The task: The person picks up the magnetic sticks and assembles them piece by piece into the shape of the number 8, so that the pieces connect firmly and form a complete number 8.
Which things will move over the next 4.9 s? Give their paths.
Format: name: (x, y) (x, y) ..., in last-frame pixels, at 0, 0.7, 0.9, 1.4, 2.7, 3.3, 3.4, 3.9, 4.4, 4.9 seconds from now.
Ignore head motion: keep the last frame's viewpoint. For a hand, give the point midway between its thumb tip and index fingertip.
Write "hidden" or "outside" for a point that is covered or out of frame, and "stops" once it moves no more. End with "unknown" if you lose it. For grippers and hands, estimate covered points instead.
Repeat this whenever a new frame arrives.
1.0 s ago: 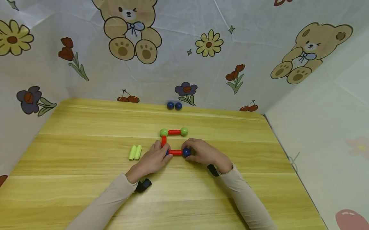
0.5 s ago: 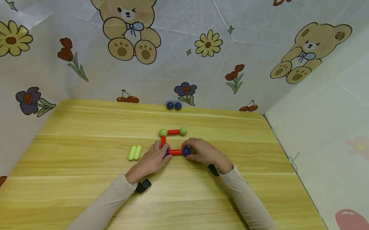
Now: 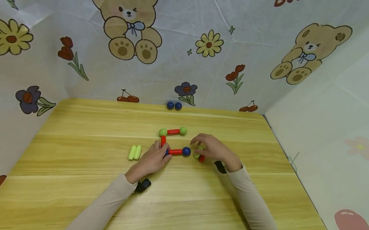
yellow-green magnetic stick: (198, 153) (196, 151) (196, 150) (194, 138) (184, 141) (184, 140) (184, 140) (185, 140) (184, 135) (184, 134)
left hand: (172, 155) (171, 155) (171, 154) (171, 155) (172, 154) (172, 154) (172, 154) (170, 149) (167, 143) (156, 142)
right hand: (194, 149) (197, 152) (196, 150) (193, 139) (187, 137) (186, 133) (186, 133) (188, 134) (184, 138) (183, 142)

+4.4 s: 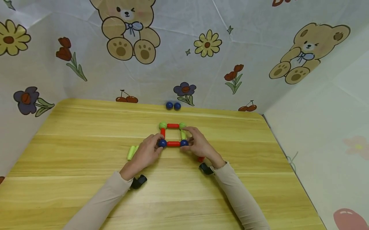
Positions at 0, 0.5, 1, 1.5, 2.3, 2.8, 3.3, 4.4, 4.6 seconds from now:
yellow-green magnetic stick: (136, 149) (136, 151) (137, 152) (137, 153) (141, 146) (150, 151) (159, 156) (161, 153) (162, 153)
left hand: (165, 143) (154, 142) (141, 154) (140, 156) (145, 148) (154, 154) (163, 159) (168, 156) (169, 155)

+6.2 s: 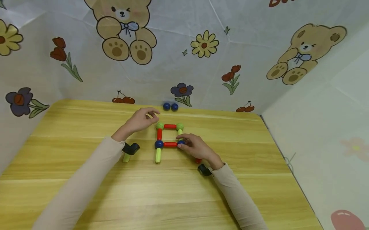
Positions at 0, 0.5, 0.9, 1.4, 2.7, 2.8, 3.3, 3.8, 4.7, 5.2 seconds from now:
yellow-green magnetic stick: (127, 157) (127, 157) (127, 157) (127, 157) (127, 157) (127, 157) (127, 157) (127, 157) (127, 154) (130, 150)
blue magnetic ball: (167, 106) (167, 106) (167, 106) (162, 108) (150, 157) (152, 162) (155, 170) stops
left hand: (161, 116) (166, 106) (170, 106) (167, 109) (156, 159) (158, 164) (160, 171) (156, 163) (134, 156) (135, 150)

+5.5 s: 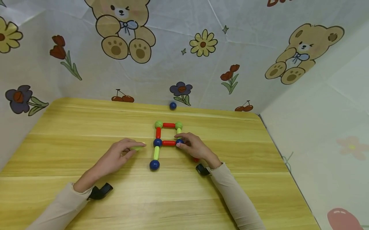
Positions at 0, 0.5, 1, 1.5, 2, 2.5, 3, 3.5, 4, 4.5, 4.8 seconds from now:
yellow-green magnetic stick: (138, 148) (157, 154) (167, 163) (166, 165) (168, 164) (172, 162) (169, 162) (168, 162) stops
left hand: (142, 149) (159, 156) (168, 165) (166, 166) (164, 166) (169, 167) (167, 165) (164, 164) stops
right hand: (178, 142) (178, 142) (178, 142) (178, 142) (178, 142) (178, 142) (178, 142) (178, 140) (181, 126) (175, 106) (174, 106)

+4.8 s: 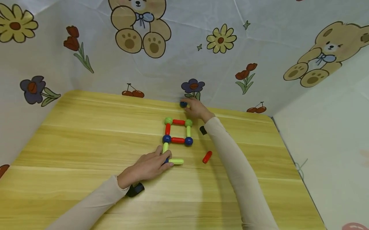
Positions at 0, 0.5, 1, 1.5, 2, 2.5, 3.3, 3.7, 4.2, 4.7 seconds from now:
blue magnetic ball: (183, 104) (191, 110) (198, 126) (194, 154) (189, 161) stops
red magnetic stick: (207, 157) (207, 157) (207, 157) (207, 157) (207, 157) (207, 157) (207, 158) (205, 155) (199, 149) (197, 151)
right hand: (185, 104) (191, 110) (198, 127) (193, 157) (188, 164) (194, 160) (206, 158) (204, 156) (197, 149) (195, 148)

